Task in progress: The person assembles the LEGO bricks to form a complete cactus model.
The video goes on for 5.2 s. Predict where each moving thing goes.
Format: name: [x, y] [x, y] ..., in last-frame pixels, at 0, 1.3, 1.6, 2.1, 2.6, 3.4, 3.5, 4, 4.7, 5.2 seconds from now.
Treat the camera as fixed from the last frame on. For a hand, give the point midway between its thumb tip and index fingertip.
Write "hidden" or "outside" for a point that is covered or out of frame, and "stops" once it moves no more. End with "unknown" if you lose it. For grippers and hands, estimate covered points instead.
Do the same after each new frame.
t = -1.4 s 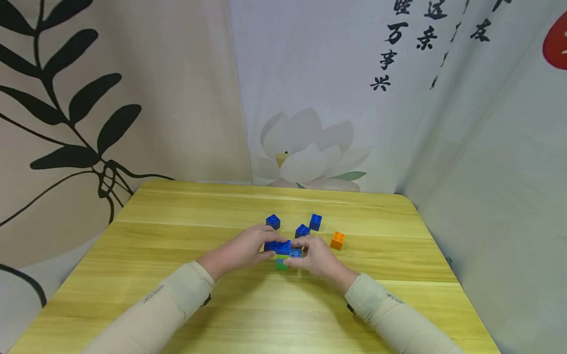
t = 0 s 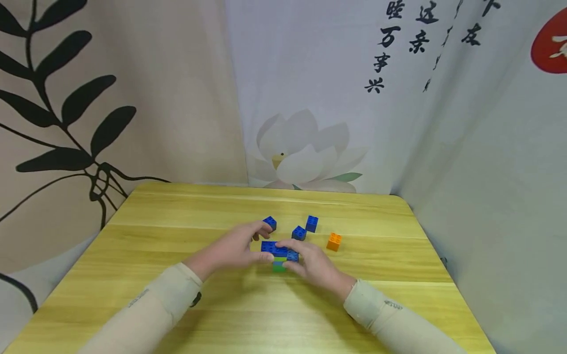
square blue brick: [270, 223] [270, 223] [268, 222] [267, 223] [267, 223] [256, 227] [257, 230] [258, 236] stops
left hand: [268, 243] [269, 221] [268, 222] [268, 223] [266, 222] [253, 227] [253, 230] [256, 238] stops

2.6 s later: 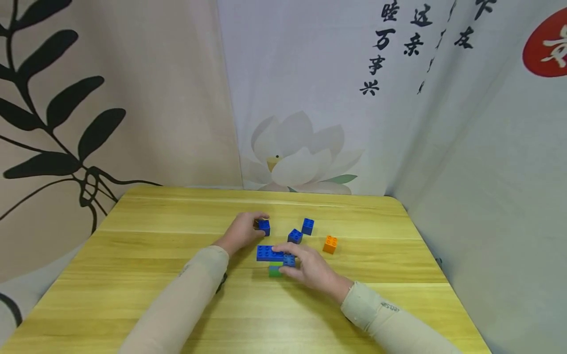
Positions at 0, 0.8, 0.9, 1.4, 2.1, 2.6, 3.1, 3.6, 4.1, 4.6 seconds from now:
square blue brick: [263, 227] [253, 232] [254, 236] [255, 242] stops
left hand: [262, 225] [249, 232] [250, 235] [253, 243] [254, 246] [254, 247] [255, 247] [258, 246] [257, 245] [262, 248]

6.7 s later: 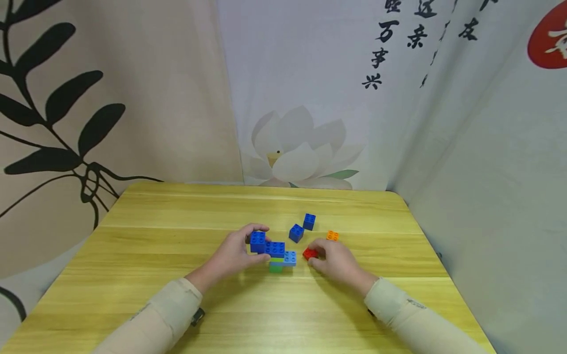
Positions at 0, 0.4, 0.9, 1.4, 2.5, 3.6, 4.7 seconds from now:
flat red brick: [310, 254] [301, 251] [298, 255] stops
right hand: [302, 256] [295, 254] [291, 259] [288, 260] [286, 256] [286, 255] [324, 224]

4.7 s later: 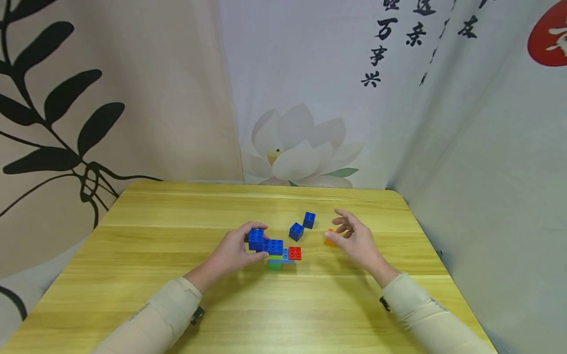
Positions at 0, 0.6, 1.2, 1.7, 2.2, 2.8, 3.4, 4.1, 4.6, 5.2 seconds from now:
square orange brick: [330, 238] [332, 237] [330, 239] [326, 240] [314, 237] [309, 245] [303, 248] stops
right hand: [324, 222] [327, 237] [325, 237] [321, 237] [309, 236] [302, 244] [296, 246] stops

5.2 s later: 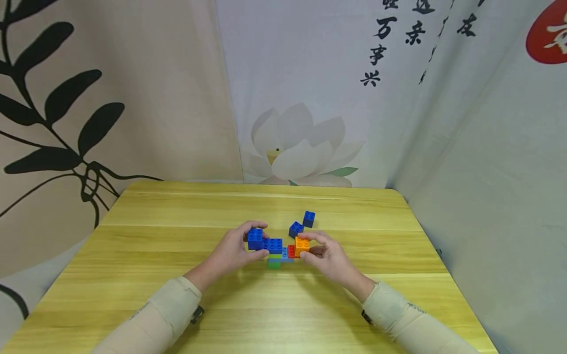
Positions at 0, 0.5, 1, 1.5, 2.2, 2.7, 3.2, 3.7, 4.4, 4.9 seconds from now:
square blue brick: [309, 218] [309, 218] [309, 218] [309, 218] [309, 218] [309, 218] [310, 219] [310, 209] [288, 223] [281, 235]
right hand: [294, 245] [298, 240] [311, 226] [325, 216] [316, 216] [305, 216] [304, 218] [305, 208] [283, 221] [276, 235]

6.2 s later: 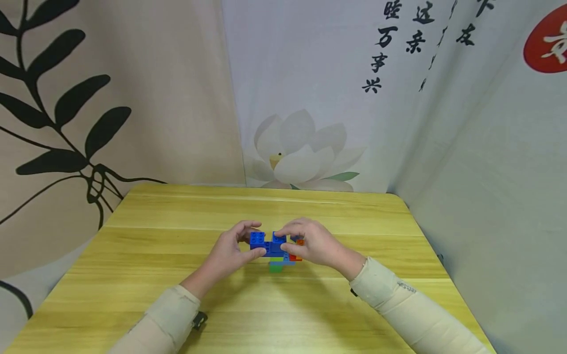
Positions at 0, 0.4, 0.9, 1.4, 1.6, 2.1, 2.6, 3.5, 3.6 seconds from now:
right hand: [272, 242] [272, 243] [272, 243] [272, 243] [272, 244] [272, 243] [280, 232] [304, 216] [305, 217]

